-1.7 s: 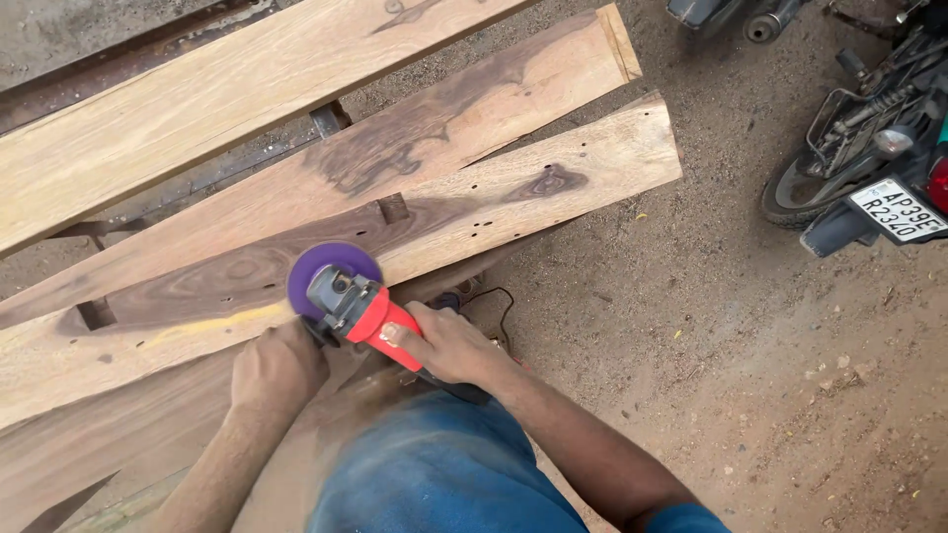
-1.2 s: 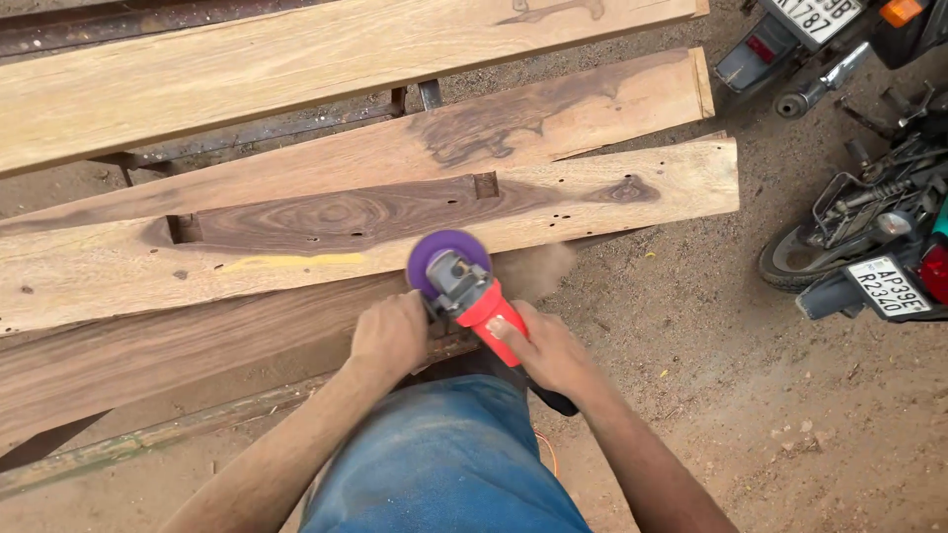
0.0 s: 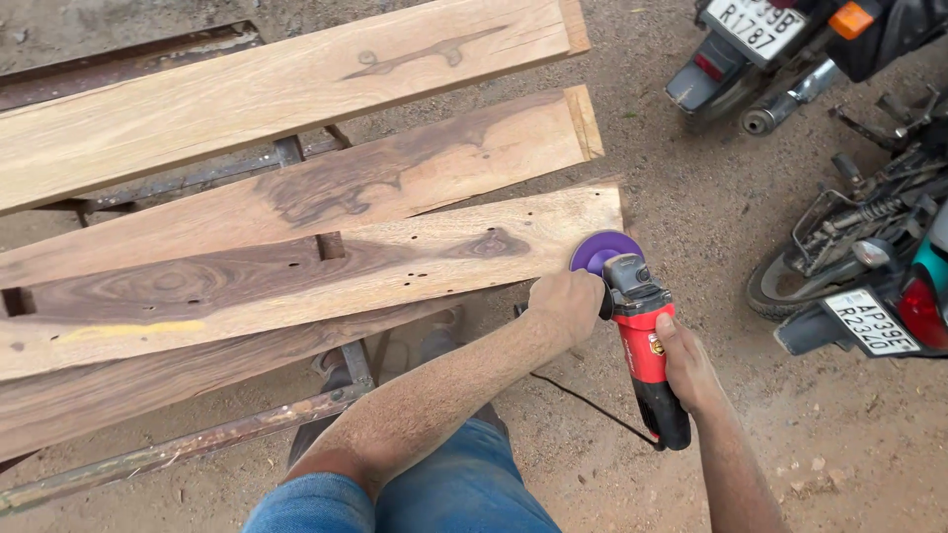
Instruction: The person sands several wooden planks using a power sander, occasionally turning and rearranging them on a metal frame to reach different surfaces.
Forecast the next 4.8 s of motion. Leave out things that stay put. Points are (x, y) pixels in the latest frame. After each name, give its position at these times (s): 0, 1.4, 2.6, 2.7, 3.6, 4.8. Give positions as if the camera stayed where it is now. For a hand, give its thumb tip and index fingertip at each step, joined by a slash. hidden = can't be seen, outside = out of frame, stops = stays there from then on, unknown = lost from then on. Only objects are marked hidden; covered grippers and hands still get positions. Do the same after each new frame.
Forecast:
red angle grinder with purple sanding disc: (644, 329) (290, 294) (248, 305) (158, 319) (177, 382) outside
notched two-tone wooden plank with holes: (222, 289) (222, 289) (222, 289) (222, 289) (222, 289) (171, 246)
left hand: (579, 308)/(579, 304) (263, 336)/(266, 326) (178, 318)/(177, 305) (90, 339)/(88, 325) (109, 391)/(111, 371) outside
right hand: (658, 318)/(635, 327) (262, 296)/(257, 271) (250, 282)/(273, 303) (135, 297)/(178, 312) (175, 421)/(218, 369) outside

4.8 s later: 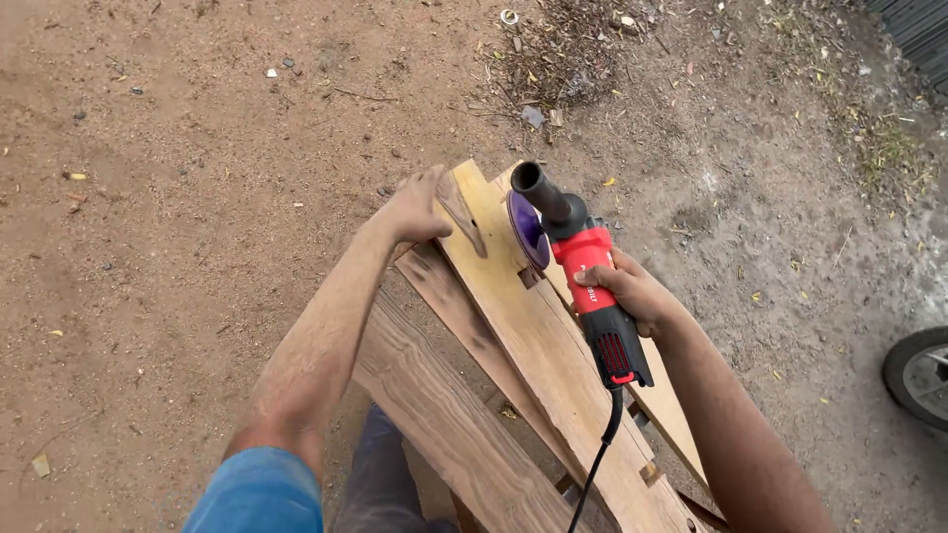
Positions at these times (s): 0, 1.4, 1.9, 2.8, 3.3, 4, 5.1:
red angle grinder with purple sanding disc: (584, 259) (631, 357) (763, 510) outside outside outside hidden
notched two-tone wooden plank with holes: (570, 378) (574, 402) (618, 435) (599, 439) (638, 499) (653, 501) (574, 382)
left hand: (439, 231)/(435, 163) (412, 257)/(446, 167) (565, 426)/(611, 348) (591, 477)/(635, 394) (629, 513)/(666, 429) outside/(744, 519) outside
right hand: (583, 279)/(579, 261) (627, 382)/(620, 352) outside/(746, 509) outside outside outside unknown

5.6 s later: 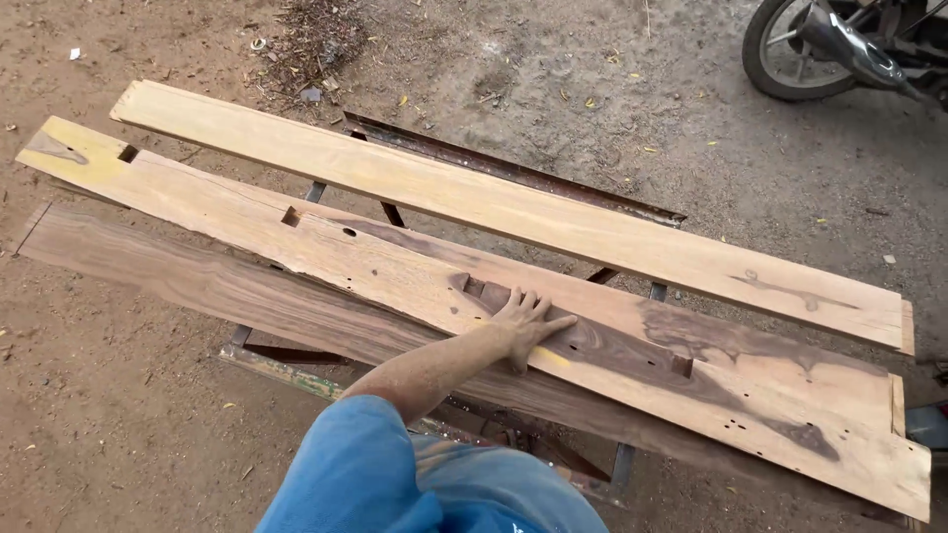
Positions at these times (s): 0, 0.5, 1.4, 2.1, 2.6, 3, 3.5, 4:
red angle grinder with purple sanding disc: hidden hidden outside (633, 409) (432, 284) (395, 283) (645, 430) (849, 523)
notched two-tone wooden plank with holes: (415, 284) (400, 313) (530, 321) (448, 331) stops
left hand: (517, 378)/(575, 318) (500, 394)/(558, 356) (538, 384)/(537, 324) (579, 372)/(582, 360) (376, 279)/(373, 272) (345, 289)/(342, 278) (578, 387)/(580, 376) (772, 459)/(770, 447)

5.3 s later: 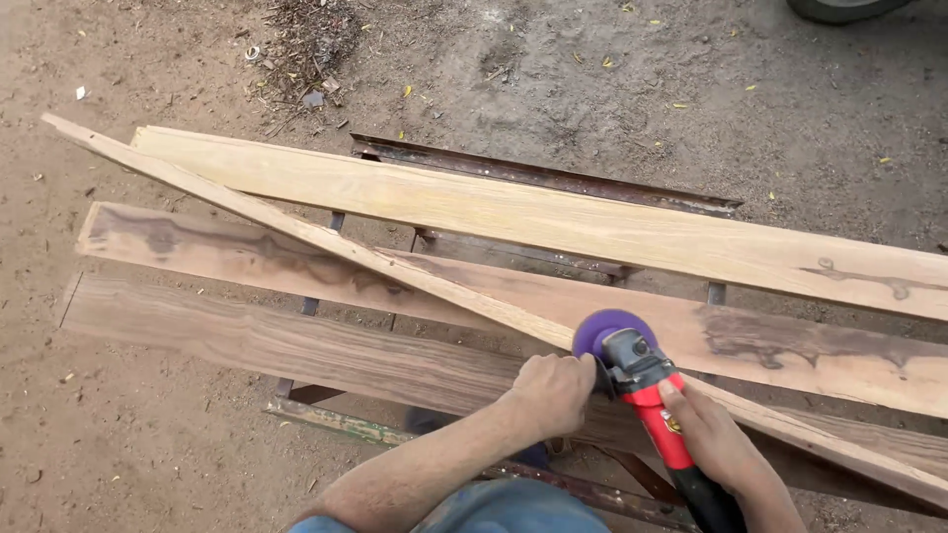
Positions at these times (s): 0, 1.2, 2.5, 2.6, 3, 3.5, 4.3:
red angle grinder with purple sanding disc: (656, 403) (181, 215) (303, 244) (344, 251) (578, 360) (439, 364) (452, 384)
notched two-tone wooden plank with holes: (467, 301) (467, 301) (268, 250) (298, 250) (425, 290) (402, 277) (437, 295)
left hand: (576, 400)/(574, 378) (200, 335)/(239, 317) (199, 239)/(197, 194) (222, 239)/(228, 197) (216, 233)/(245, 214) (239, 241)/(268, 217) (226, 241)/(255, 210)
right hand: (674, 392)/(673, 399) (167, 244)/(210, 220) (279, 274)/(319, 251) (320, 283)/(359, 259) (543, 393)/(601, 366) (407, 385)/(456, 367) (422, 403)/(478, 384)

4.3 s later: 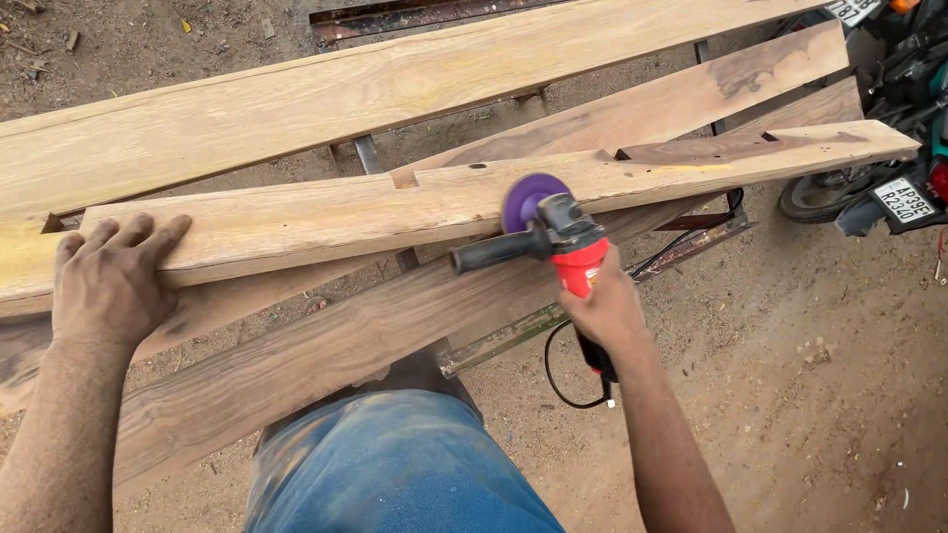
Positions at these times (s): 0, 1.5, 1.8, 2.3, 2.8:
red angle grinder with purple sanding disc: (581, 264) (761, 219) (593, 228) (681, 235) (737, 240)
notched two-tone wooden plank with holes: (481, 200) (488, 196) (463, 192) (388, 190) (533, 195)
left hand: (169, 280)/(183, 216) (120, 280)/(158, 220) (173, 220)/(229, 190) (283, 210)/(292, 190) (448, 220)/(444, 189)
right hand: (568, 294)/(602, 250) (731, 241)/(760, 215) (575, 259)/(612, 208) unknown

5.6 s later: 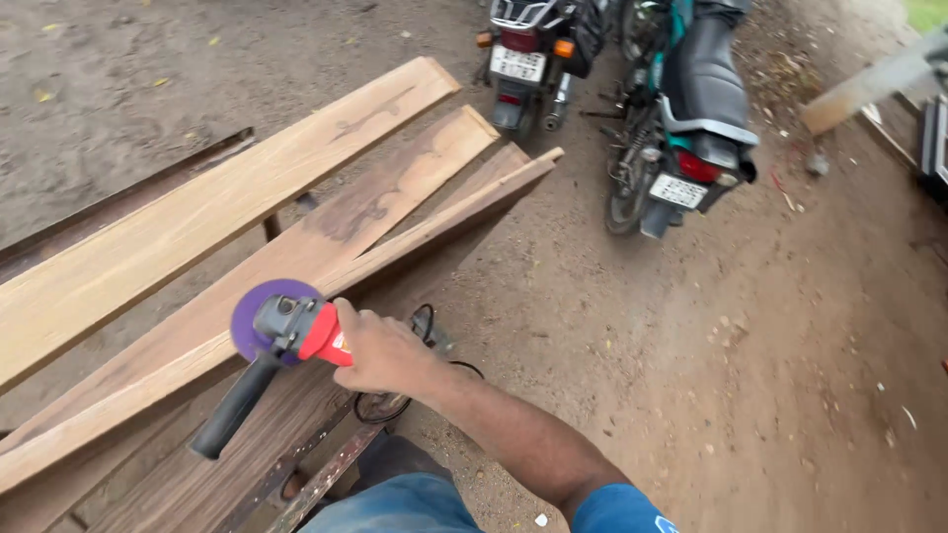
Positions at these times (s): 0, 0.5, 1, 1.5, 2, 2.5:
red angle grinder with purple sanding disc: (323, 333) (612, 447) (606, 503) (627, 439) (584, 368) (551, 381)
notched two-tone wooden plank with holes: (207, 370) (380, 303) (342, 289) (195, 368) (119, 405) (58, 438)
left hand: (82, 405)/(65, 344) (300, 296)/(311, 243) (243, 343)/(248, 289) (184, 413)/(138, 356) (226, 434)/(191, 393) (260, 457)/(234, 426)
right hand: (344, 370)/(344, 314) (596, 470)/(615, 440) (589, 506)/(576, 507) (611, 438)/(599, 436) (567, 372)/(561, 368) (544, 375)/(526, 377)

